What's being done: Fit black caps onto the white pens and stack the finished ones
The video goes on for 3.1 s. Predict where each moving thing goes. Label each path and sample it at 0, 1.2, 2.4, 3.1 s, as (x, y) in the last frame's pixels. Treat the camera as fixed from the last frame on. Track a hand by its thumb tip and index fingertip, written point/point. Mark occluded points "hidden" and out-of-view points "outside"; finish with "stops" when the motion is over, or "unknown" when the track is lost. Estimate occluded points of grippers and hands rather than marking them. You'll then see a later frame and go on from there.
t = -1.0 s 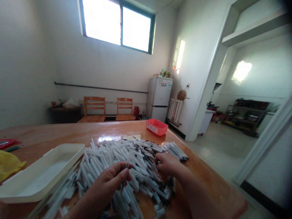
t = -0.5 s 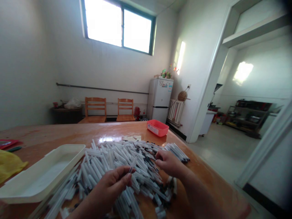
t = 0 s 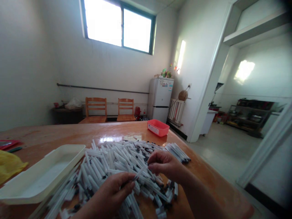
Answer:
left hand: (137, 184)/(143, 181) (136, 186)/(144, 185) (136, 185)/(137, 191) (134, 182)/(137, 187)
right hand: (150, 168)/(150, 164) (149, 173)/(148, 169) (145, 167)/(151, 173) (144, 165)/(150, 173)

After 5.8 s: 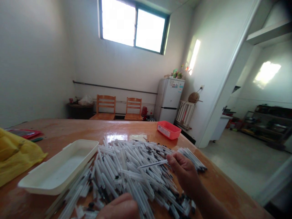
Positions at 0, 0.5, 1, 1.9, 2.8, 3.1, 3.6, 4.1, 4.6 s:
white translucent pen: (154, 164) (154, 163) (152, 169) (160, 171) (132, 174) stops
right hand: (169, 157)/(172, 167) (169, 156)/(173, 167) (166, 161)/(170, 171) (172, 159)/(173, 174) (179, 192)/(181, 191) (177, 192)/(181, 190) (183, 192)/(182, 192) (182, 194)/(175, 188) (179, 189)/(175, 185)

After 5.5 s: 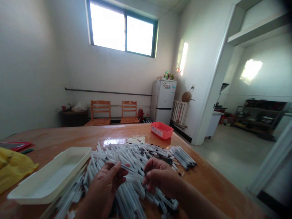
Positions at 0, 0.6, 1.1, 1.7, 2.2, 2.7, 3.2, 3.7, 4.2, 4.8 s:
white translucent pen: (123, 167) (124, 166) (124, 167) (125, 167) (116, 164) (115, 164) (116, 163) (116, 164) (121, 166) (127, 169)
pen cap: hidden hidden hidden hidden hidden hidden hidden hidden (151, 187) (143, 177)
left hand: (123, 164)/(120, 166) (124, 164)/(121, 166) (125, 164)/(122, 167) (129, 166)/(124, 163) (121, 163)/(118, 162) (121, 163)/(118, 162) (121, 163)/(118, 162) (121, 163)/(119, 162) (124, 164)/(121, 163) (129, 167)/(127, 167)
right hand: (148, 177)/(146, 171) (145, 175)/(145, 171) (144, 176)/(145, 172) (144, 174)/(145, 170) (150, 167)/(148, 168) (169, 177)/(166, 176) (168, 209)/(169, 203) (164, 207)/(164, 201) (157, 192)/(156, 190) (147, 183)/(148, 183)

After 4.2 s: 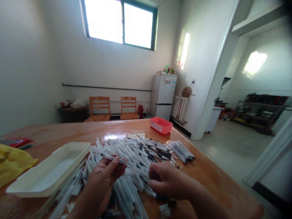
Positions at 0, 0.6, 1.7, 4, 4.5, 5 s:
white translucent pen: (118, 160) (124, 164) (127, 163) (184, 147) (183, 148) (187, 149)
pen cap: (149, 180) (141, 171) (145, 165) hidden hidden hidden
left hand: (121, 158)/(118, 158) (127, 161)/(124, 161) (132, 162)/(128, 161) unknown
right hand: (154, 184)/(154, 183) (144, 176)/(146, 176) (145, 166)/(146, 167) (184, 141)/(184, 139) (181, 145)/(179, 141) (195, 142)/(192, 144)

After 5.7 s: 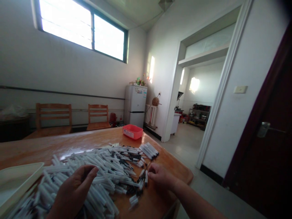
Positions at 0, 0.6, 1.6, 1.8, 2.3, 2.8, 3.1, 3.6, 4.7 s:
left hand: (99, 170)/(97, 170) (97, 169)/(96, 170) (99, 170)/(98, 172) (100, 171)/(100, 172) (110, 178)/(111, 178) (113, 180)/(115, 179) (116, 179)/(119, 179) (109, 175)/(110, 174) (106, 173)/(107, 174)
right hand: (151, 174)/(150, 174) (148, 171)/(145, 171) (138, 173)/(137, 170) (137, 175)/(137, 172) (133, 172)/(132, 169) (134, 169)/(134, 166) (118, 188)/(117, 181) (141, 165)/(140, 165) (133, 168)/(135, 168)

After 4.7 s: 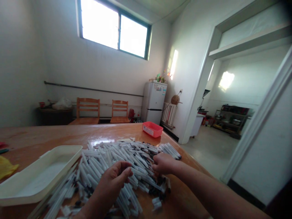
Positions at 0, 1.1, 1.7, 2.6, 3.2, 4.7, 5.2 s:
thin ink refill: hidden (159, 163) (167, 168) (161, 166) (156, 161) (146, 184) (139, 174)
white pen barrel: hidden hidden hidden (136, 163) (116, 157) (118, 163) (126, 167)
left hand: (132, 167)/(132, 167) (126, 168)/(127, 165) (125, 170)/(128, 162) (128, 167)/(128, 164) (118, 158)/(113, 156) (119, 163)/(118, 162) (126, 166)/(124, 166)
right hand: (155, 166)/(156, 167) (162, 166)/(163, 168) (173, 172)/(171, 170) (166, 169)/(165, 169) (160, 164)/(160, 163) (153, 186)/(149, 188) (146, 178)/(144, 176)

